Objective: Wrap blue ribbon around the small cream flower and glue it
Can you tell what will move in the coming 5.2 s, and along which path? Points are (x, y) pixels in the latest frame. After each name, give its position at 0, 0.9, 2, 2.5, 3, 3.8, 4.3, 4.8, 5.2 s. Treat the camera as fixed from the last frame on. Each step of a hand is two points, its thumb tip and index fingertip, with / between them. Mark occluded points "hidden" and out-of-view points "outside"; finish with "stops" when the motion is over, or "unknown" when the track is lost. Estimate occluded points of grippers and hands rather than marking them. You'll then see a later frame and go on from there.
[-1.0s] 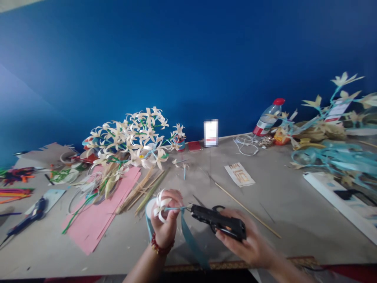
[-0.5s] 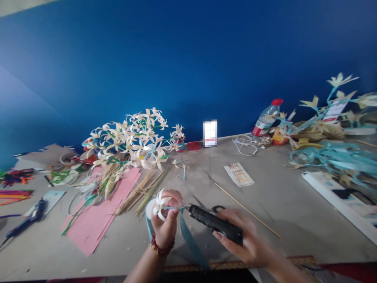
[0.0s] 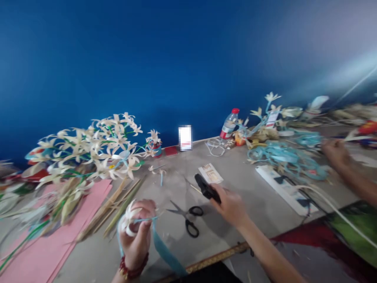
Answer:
black hot glue gun: (206, 189) (220, 185) stops
small cream flower: (135, 215) (137, 211) (132, 225) (137, 231) (143, 237) (149, 241) (148, 234) (144, 214) (142, 204)
light blue ribbon: (164, 246) (167, 246) (172, 250) (189, 238) (192, 237) (195, 237) (192, 234) (187, 233) (168, 250)
right hand: (214, 196)/(211, 187) (169, 216)/(167, 214) (172, 232)/(165, 235) (170, 219)/(173, 220) (166, 221)/(172, 219) (161, 230)/(160, 221) (159, 232)/(162, 228) (162, 213)/(161, 224) (181, 203)/(182, 202)

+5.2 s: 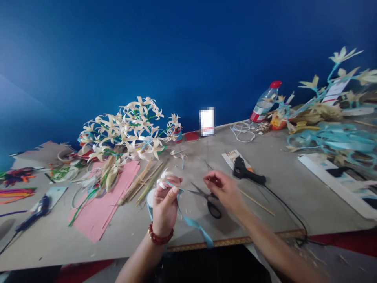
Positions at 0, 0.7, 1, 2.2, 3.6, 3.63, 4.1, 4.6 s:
small cream flower: (166, 182) (168, 179) (167, 181) (166, 183) (168, 192) (168, 192) (170, 198) (172, 199)
left hand: (177, 187)/(176, 187) (180, 184)/(177, 185) (179, 186)/(175, 183) (179, 187)/(176, 184) (183, 196)/(184, 200) (183, 197)/(184, 201) (183, 200)/(185, 201) (185, 200)/(189, 202)
right hand: (203, 185)/(203, 184) (186, 190)/(188, 179) (186, 190)/(187, 179) (193, 194)/(189, 183) (200, 204)/(195, 203) (200, 204)/(195, 203) (202, 209)/(197, 205) (200, 205)/(195, 203)

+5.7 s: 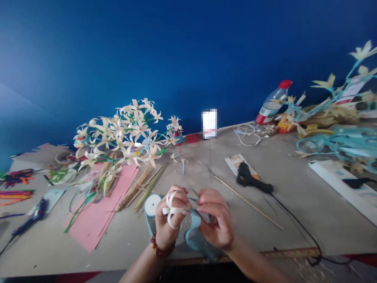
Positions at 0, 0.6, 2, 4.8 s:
small cream flower: (171, 210) (171, 211) (169, 202) (171, 220)
light blue ribbon: (189, 234) (191, 235) (188, 223) (193, 249)
left hand: (188, 211)/(189, 215) (189, 214)/(189, 215) (184, 206)/(185, 208) (187, 228)/(190, 227)
right hand: (199, 216)/(198, 211) (199, 216)/(197, 210) (194, 208)/(191, 205) (201, 221)/(198, 224)

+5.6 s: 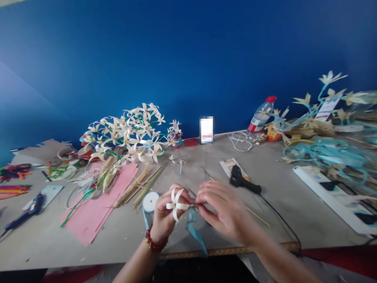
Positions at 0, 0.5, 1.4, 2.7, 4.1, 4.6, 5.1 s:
small cream flower: (176, 205) (169, 191) (176, 191) (177, 191) (171, 186) (171, 182) (170, 180)
light blue ribbon: (193, 228) (193, 222) (194, 226) (191, 228) (185, 225) stops
black-handled scissors: hidden (204, 209) (204, 209) (204, 209) (204, 205) (208, 199) (206, 205)
left hand: (188, 206)/(190, 209) (181, 198)/(183, 199) (188, 202)/(188, 202) (188, 202)/(188, 202) (181, 192)/(178, 194) (178, 187)/(177, 190) (177, 184)/(177, 187)
right hand: (200, 202)/(198, 207) (209, 191)/(206, 193) (191, 198)/(197, 207) (189, 203)/(194, 207) (213, 214)/(213, 206) (214, 207)/(214, 208) (212, 213)/(211, 204)

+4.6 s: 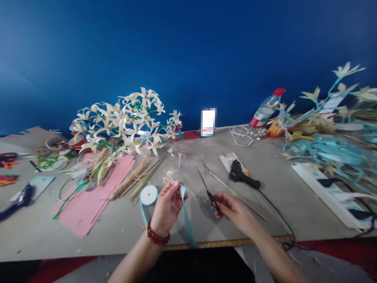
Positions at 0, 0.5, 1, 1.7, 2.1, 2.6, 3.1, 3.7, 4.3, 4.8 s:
small cream flower: (171, 177) (170, 174) (175, 177) (177, 178) (177, 177) (186, 181) (193, 187) (184, 193) (187, 198) (190, 201)
light blue ribbon: (187, 220) (187, 220) (190, 220) (191, 219) (191, 219) (195, 220) (196, 225) (189, 233) stops
black-handled scissors: (210, 194) (207, 200) (202, 197) (203, 196) (208, 194) (215, 190) (210, 188) (207, 198) (217, 241) (217, 239)
left hand: (179, 182)/(177, 185) (177, 179)/(177, 182) (183, 182)/(182, 184) (184, 184)/(183, 184) (185, 182)/(184, 187) (196, 191)/(191, 193) (200, 197)/(198, 199) (194, 208)/(190, 209) (198, 214)/(195, 216) (199, 216)/(196, 218)
right hand: (214, 202)/(214, 203) (211, 207)/(211, 199) (207, 202)/(206, 194) (207, 201)/(207, 193) (210, 200)/(210, 198) (206, 198)/(210, 195) (202, 199)/(207, 194) (202, 208)/(206, 207) (216, 248)/(221, 252) (214, 242)/(218, 247)

